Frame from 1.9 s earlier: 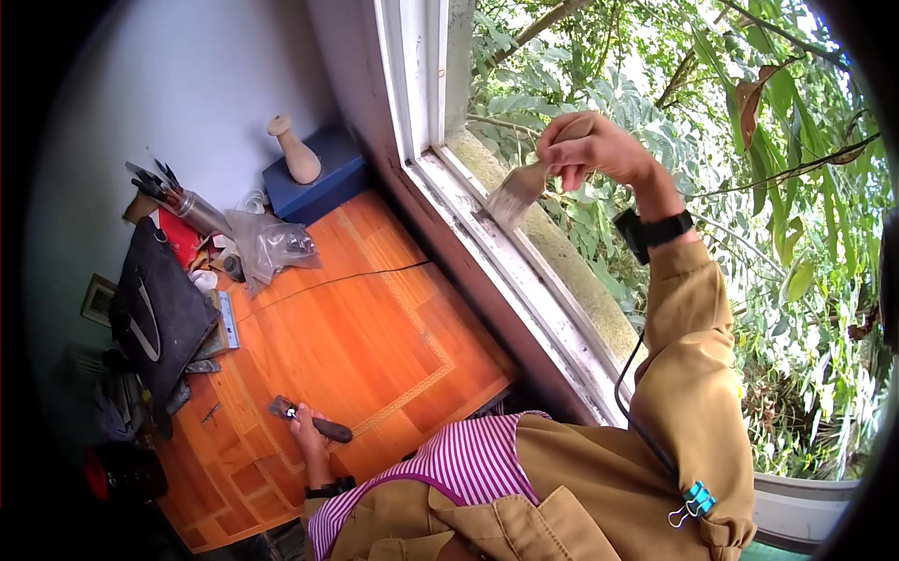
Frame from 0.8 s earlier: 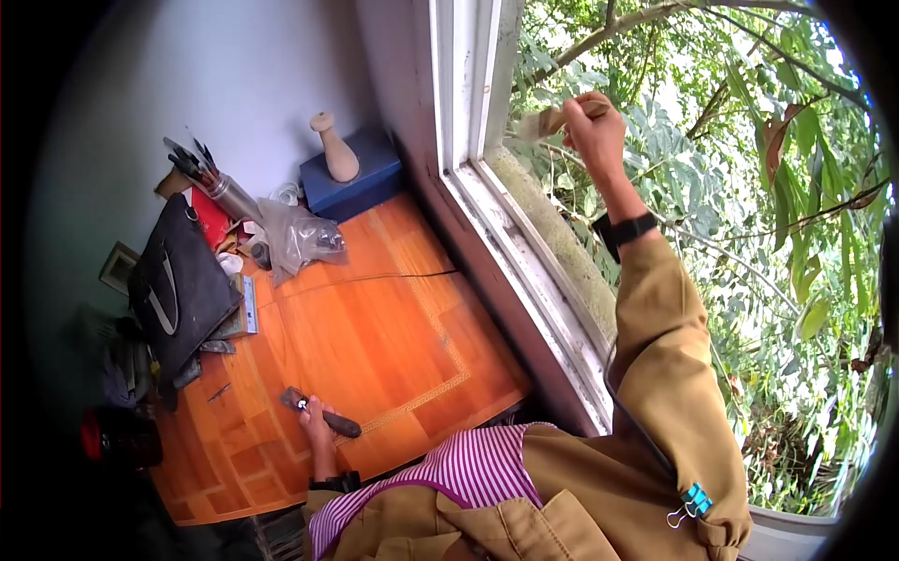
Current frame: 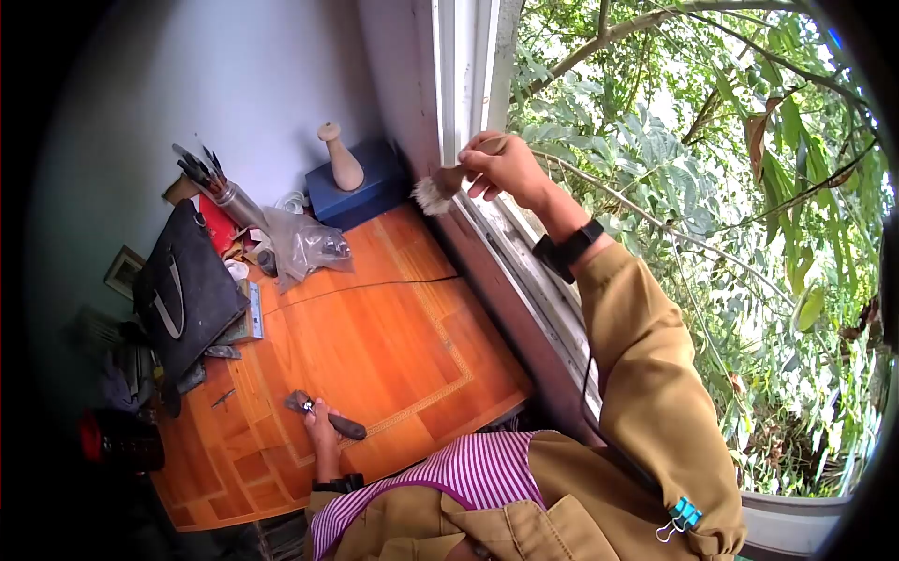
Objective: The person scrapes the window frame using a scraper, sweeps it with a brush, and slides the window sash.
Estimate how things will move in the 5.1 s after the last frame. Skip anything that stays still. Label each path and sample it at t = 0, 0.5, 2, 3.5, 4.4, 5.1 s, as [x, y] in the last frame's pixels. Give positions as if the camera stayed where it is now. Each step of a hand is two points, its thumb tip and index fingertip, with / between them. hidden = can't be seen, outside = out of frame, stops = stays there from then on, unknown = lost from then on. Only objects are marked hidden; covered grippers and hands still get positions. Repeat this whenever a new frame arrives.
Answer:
wooden-handled paintbrush: [452, 177] [615, 94] [347, 344] [363, 379] stops
metal scraper with dark handle: [324, 415] [326, 413] [443, 297] [484, 183] [542, 200] [561, 199]
left hand: [316, 398]/[324, 408] [316, 396]/[325, 405] [347, 334]/[377, 332] [372, 379]/[381, 388] stops
right hand: [472, 155]/[470, 160] [635, 88]/[634, 83] [478, 317]/[489, 300] [485, 193]/[499, 183] [545, 174]/[554, 175] [574, 170]/[579, 178]

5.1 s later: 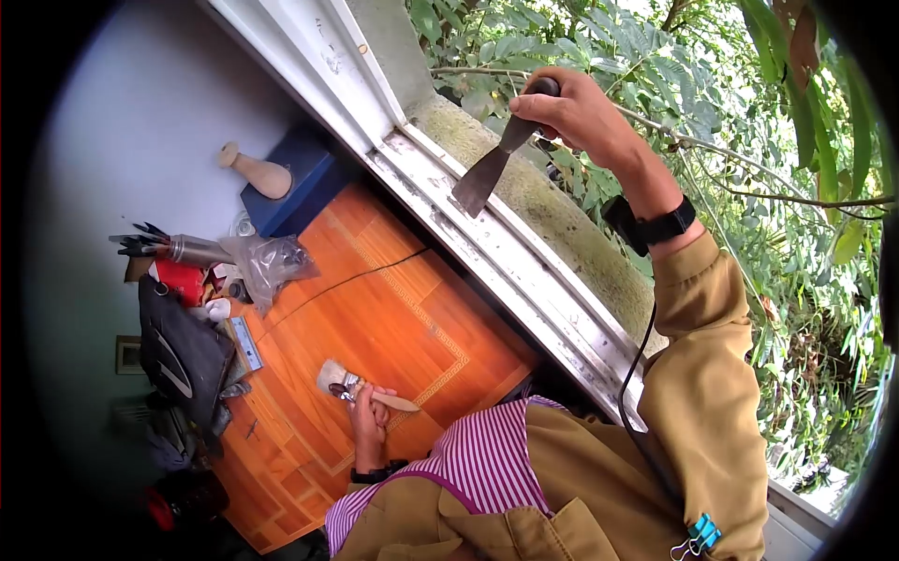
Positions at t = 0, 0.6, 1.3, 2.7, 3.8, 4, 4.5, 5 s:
metal scraper with dark handle: [507, 144] [503, 145] [504, 145] [533, 115] [518, 144] [511, 148] [504, 152] [513, 156]
right hand: [514, 101]/[527, 107] [515, 104]/[523, 112] [521, 101]/[525, 109] [570, 88]/[569, 101] [533, 97]/[544, 106] [520, 107]/[532, 112] [515, 107]/[523, 113] [531, 108]/[535, 116]

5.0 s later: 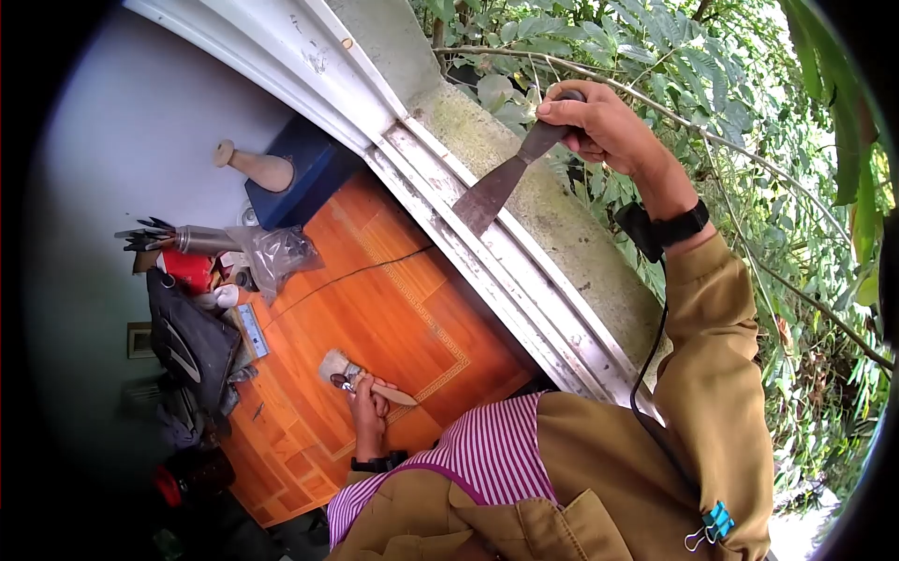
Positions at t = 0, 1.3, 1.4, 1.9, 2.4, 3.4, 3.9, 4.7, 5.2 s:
metal scraper with dark handle: [521, 160] [377, 210] [358, 209] [383, 210] [388, 208] [457, 179] [471, 173] [507, 180] [524, 154]
right hand: [543, 107]/[548, 115] [364, 211]/[380, 186] [353, 224]/[367, 199] [362, 198]/[376, 171] [369, 205]/[386, 179] [454, 130]/[473, 126] [479, 123]/[485, 124] [534, 128]/[538, 134] [570, 109]/[566, 120]

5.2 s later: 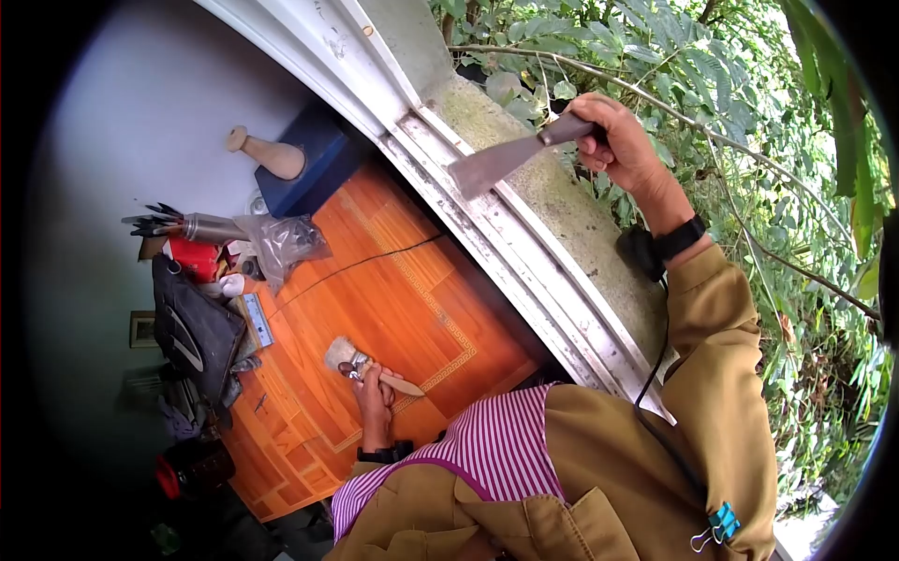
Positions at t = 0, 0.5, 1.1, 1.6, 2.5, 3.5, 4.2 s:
metal scraper with dark handle: [535, 143] [581, 80] [488, 169] [495, 160] [601, 70] [801, 223] hidden
right hand: [579, 100]/[576, 111] [633, 53]/[626, 61] [497, 131]/[509, 126] [504, 105]/[511, 112] [632, 85]/[624, 94] [830, 263]/[824, 265] unknown

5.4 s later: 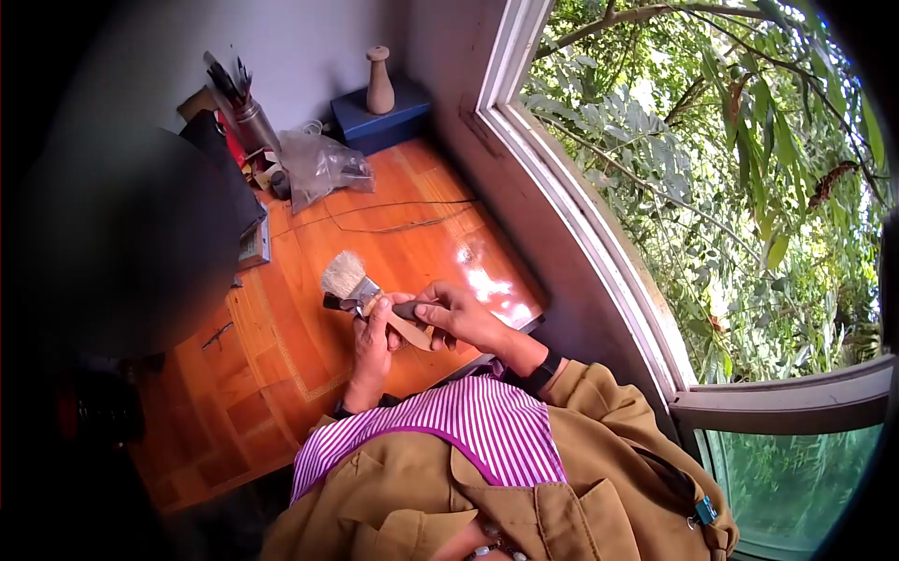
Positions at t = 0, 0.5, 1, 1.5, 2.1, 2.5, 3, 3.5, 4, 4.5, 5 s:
wooden-handled paintbrush: [369, 297] [335, 341] [345, 332] [353, 329] [354, 330] [355, 331] [353, 331] [355, 334] [360, 362] [404, 257] [463, 258]
metal scraper with dark handle: [382, 307] [349, 350] [356, 348] [360, 346] [361, 348] [362, 347] [359, 348] [360, 348] [357, 349] [410, 283] [468, 285]
thin dry twig: [393, 229] [389, 233] [426, 205] hidden hidden hidden hidden hidden hidden hidden hidden
left hand: [381, 300]/[400, 298] [347, 337]/[361, 344] [355, 331]/[363, 341] [362, 330]/[369, 342] [364, 332]/[368, 340] [364, 333]/[370, 346] [363, 334]/[371, 345] [365, 334]/[371, 345] [357, 334]/[363, 344] [407, 256]/[419, 275] [467, 257]/[481, 282]
right hand: [421, 305]/[422, 308] [443, 221]/[440, 214] [500, 231]/[503, 232] [844, 215]/[843, 209] [858, 177]/[851, 169] [857, 169]/[851, 149] [739, 181]/[742, 180] [622, 378]/[643, 336] [434, 279]/[427, 252] [487, 326]/[482, 296] [497, 336]/[492, 302]

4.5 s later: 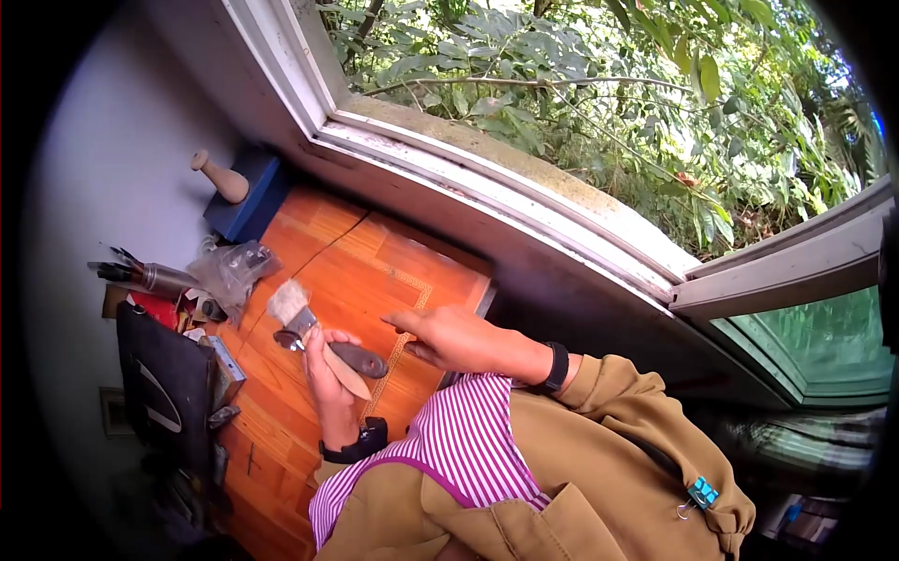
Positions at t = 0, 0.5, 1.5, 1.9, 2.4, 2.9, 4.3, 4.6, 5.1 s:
wooden-handled paintbrush: [310, 332] [348, 309] [385, 264] [349, 310] [337, 338] [334, 323] [448, 294] [492, 296] [656, 222]
metal scraper with dark handle: [330, 351] [362, 334] [406, 280] [368, 328] [358, 352] [353, 339] [428, 276] [467, 270] [394, 343]
left hand: [312, 330]/[334, 337] [350, 307]/[378, 319] [388, 265]/[411, 270] [353, 308]/[368, 312] [342, 335]/[359, 338] [337, 319]/[359, 325] [443, 308]/[459, 296] [470, 299]/[485, 295] [390, 321]/[414, 332]
right hand: [415, 351]/[394, 325] [420, 363]/[384, 343] [454, 289]/[430, 267] [481, 184]/[471, 183] [463, 189]/[464, 193] [511, 152]/[509, 125] [448, 360]/[440, 347] [466, 338]/[463, 309] [652, 195]/[665, 197]

